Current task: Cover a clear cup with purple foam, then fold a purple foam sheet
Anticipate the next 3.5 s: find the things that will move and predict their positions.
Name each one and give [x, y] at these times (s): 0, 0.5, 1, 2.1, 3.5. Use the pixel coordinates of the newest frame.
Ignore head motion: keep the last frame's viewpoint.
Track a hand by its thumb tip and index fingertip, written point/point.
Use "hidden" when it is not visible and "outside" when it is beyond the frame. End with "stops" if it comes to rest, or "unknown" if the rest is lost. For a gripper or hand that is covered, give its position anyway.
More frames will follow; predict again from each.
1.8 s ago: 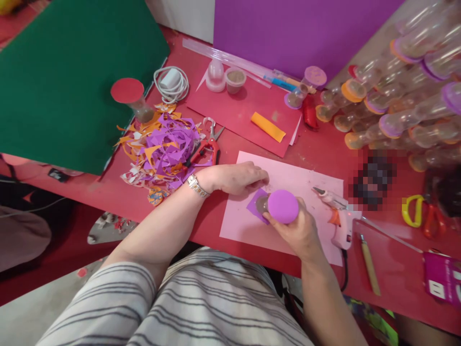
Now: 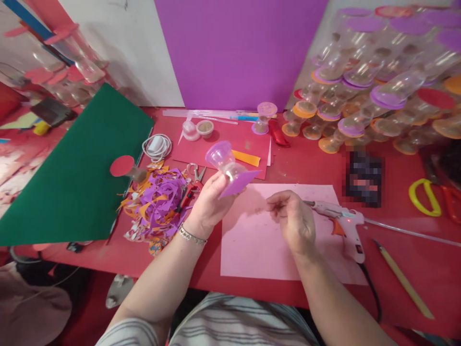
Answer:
clear cup hourglass with purple foam ends: [230, 168] [233, 170] [254, 199] [255, 203] [260, 204]
left hand: [229, 174]/[238, 173] [233, 177]/[240, 173] [267, 226]/[262, 192] [265, 208]/[259, 185] [266, 213]/[262, 189]
right hand: [291, 198]/[268, 205] [274, 198]/[265, 208] [272, 199]/[274, 213] [271, 201]/[276, 210] [268, 200]/[271, 205]

